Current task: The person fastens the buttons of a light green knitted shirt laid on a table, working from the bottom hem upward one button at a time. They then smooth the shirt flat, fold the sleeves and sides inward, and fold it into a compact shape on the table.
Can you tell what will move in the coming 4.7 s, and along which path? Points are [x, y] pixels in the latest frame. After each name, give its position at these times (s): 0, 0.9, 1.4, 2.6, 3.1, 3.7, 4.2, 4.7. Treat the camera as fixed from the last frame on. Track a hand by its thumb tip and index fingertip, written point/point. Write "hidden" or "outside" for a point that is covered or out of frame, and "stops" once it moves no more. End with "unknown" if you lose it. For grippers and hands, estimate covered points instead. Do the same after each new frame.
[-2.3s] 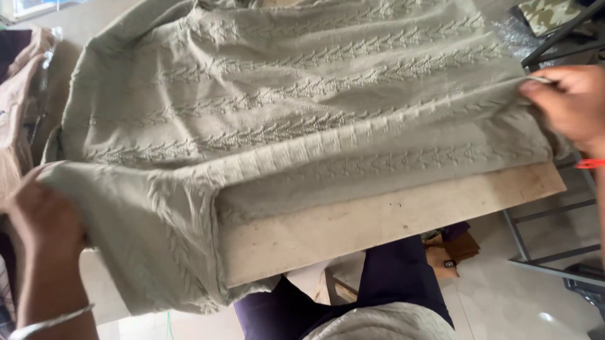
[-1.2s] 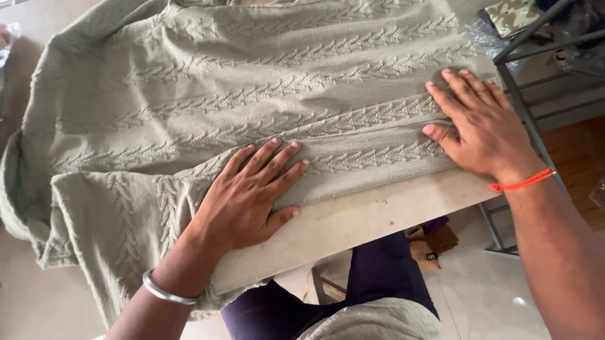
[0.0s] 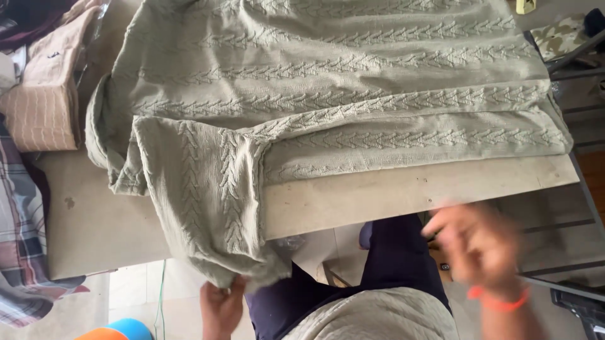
light green knitted shirt: [317, 99] [312, 103] [315, 119] [323, 154] [320, 146] [311, 143] [305, 145] [317, 139]
left hand: [244, 280]/[241, 268] [207, 199]/[204, 165] [164, 215]/[144, 193] [136, 272]/[134, 266] [262, 228]/[263, 196] [247, 166]/[248, 164] [236, 246]/[217, 199] [153, 202]/[160, 195]
right hand: [446, 223]/[447, 231] [450, 311]/[436, 283] [470, 194]/[465, 174] [521, 246]/[497, 217] unknown

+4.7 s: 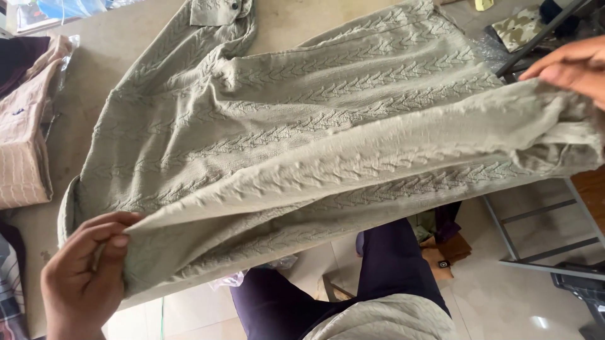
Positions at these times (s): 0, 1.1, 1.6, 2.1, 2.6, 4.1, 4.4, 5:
light green knitted shirt: [284, 151] [286, 151] [277, 144] [280, 145] [285, 139] [322, 148] [302, 148] [304, 139]
left hand: [127, 240]/[133, 232] [221, 168]/[218, 166] [219, 168]/[220, 160] [304, 249]/[308, 200] [324, 203]/[335, 163] [186, 74]/[147, 43] [164, 75]/[155, 79] [137, 50]/[128, 32]
right hand: [539, 77]/[527, 82] [500, 170]/[473, 150] [577, 163]/[551, 134] [426, 206]/[434, 158] [412, 155]/[427, 93] [415, 16]/outside [424, 35]/[426, 24] [436, 33]/[426, 25]

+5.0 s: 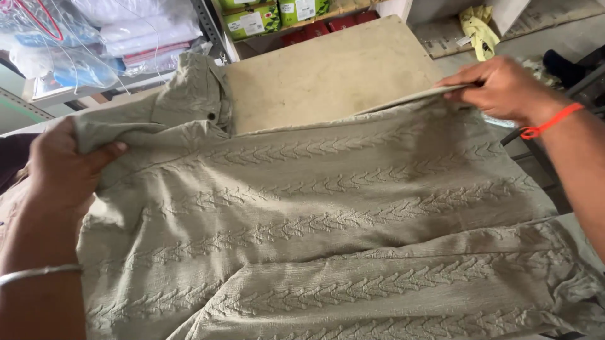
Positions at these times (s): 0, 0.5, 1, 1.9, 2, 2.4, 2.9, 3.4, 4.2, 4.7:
light green knitted shirt: [307, 231] [325, 258] [319, 257] [327, 260] [323, 264] [325, 260] [296, 276] [299, 265] [293, 277] [292, 277]
left hand: [119, 147]/[110, 128] [98, 295]/[90, 290] [105, 297]/[105, 266] [228, 281]/[224, 267] [227, 302]/[228, 291] [342, 280]/[331, 209] [341, 278]/[333, 206] [345, 279]/[336, 209] [346, 278]/[335, 206] [347, 279]/[336, 200]
right hand: [450, 106]/[438, 96] [532, 178]/[496, 183] [554, 166]/[537, 163] [513, 174]/[504, 164] [525, 194]/[506, 183] [391, 233]/[373, 175] [393, 233]/[377, 163] [445, 178]/[462, 132] [345, 142]/[363, 102] [335, 150]/[349, 94]

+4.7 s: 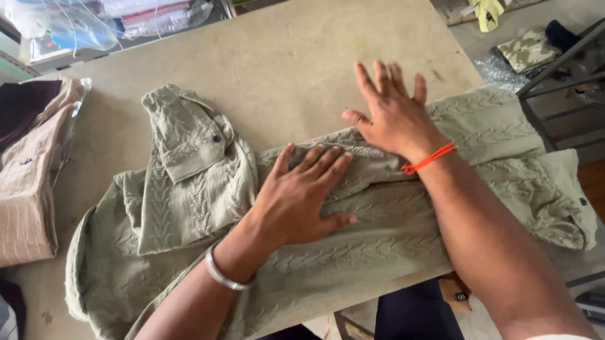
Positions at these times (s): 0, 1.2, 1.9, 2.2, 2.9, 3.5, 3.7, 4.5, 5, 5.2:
light green knitted shirt: [307, 217] [342, 216] [386, 250] [364, 247] [331, 237] [324, 223] [320, 215] [315, 212] [341, 222] [344, 226]
left hand: [356, 218]/[347, 152] [196, 32]/[204, 28] [296, 183]/[304, 146] [273, 271]/[282, 244] [319, 221]/[318, 194] [315, 204]/[311, 197] [310, 191]/[305, 184] [322, 143]/[300, 106] [193, 228]/[190, 200] [158, 195]/[150, 184]
right hand: [346, 113]/[359, 63] [340, 111]/[343, 76] [539, 141]/[532, 128] outside/[502, 228] [450, 311]/[467, 277] [412, 330]/[392, 294] [480, 330]/[460, 296] [484, 136]/[500, 77] [482, 149]/[473, 126] [504, 86]/[515, 79]

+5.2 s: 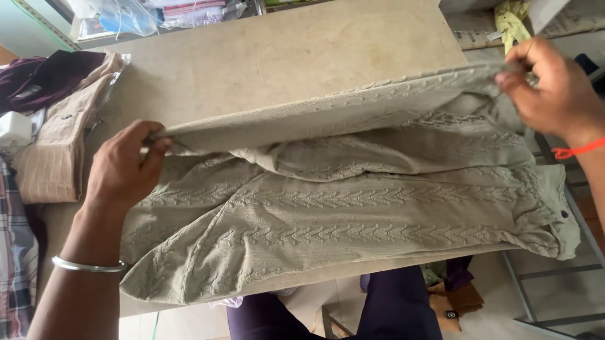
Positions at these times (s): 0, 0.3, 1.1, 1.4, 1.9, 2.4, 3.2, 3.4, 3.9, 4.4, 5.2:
light green knitted shirt: [326, 194] [327, 193] [330, 194] [320, 201] [333, 182] [330, 155] [327, 154] [327, 154] [340, 153] [342, 157] [326, 160]
left hand: [171, 144]/[166, 135] [176, 127]/[163, 115] [196, 204]/[202, 185] [185, 196]/[166, 167] [213, 128]/[206, 92] [241, 79]/[243, 45] [131, 108]/[145, 104] [133, 107]/[148, 109] [146, 100]/[159, 103] [146, 100]/[157, 107] [280, 300]/[285, 285]
right hand: [492, 84]/[503, 79] [474, 71]/[490, 48] [564, 160]/[535, 125] [543, 172]/[546, 123] [481, 244]/[507, 206] [461, 229]/[479, 185] [443, 194]/[454, 133] [346, 158]/[342, 93] [313, 140]/[310, 96] [304, 128]/[318, 84] [334, 153]/[355, 119]

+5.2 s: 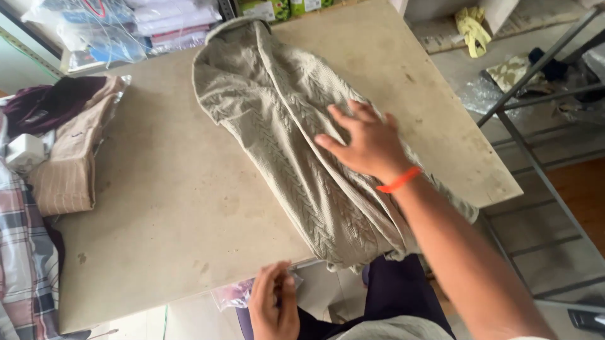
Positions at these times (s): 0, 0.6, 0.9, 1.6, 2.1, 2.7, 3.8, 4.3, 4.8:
light green knitted shirt: [317, 151] [321, 153] [322, 152] [319, 179] [315, 180] [313, 185] [311, 188] [292, 149] [280, 150]
left hand: [290, 277]/[292, 264] [365, 279]/[351, 258] [358, 283]/[352, 267] outside/[312, 315] outside outside unknown
right hand: [322, 142]/[336, 115] [469, 230]/[506, 208] [444, 239]/[472, 205] [422, 301]/[440, 265] [441, 339]/[438, 281] [417, 330]/[410, 310] [429, 334]/[422, 328] [334, 112]/[322, 129] [353, 185]/[332, 142]

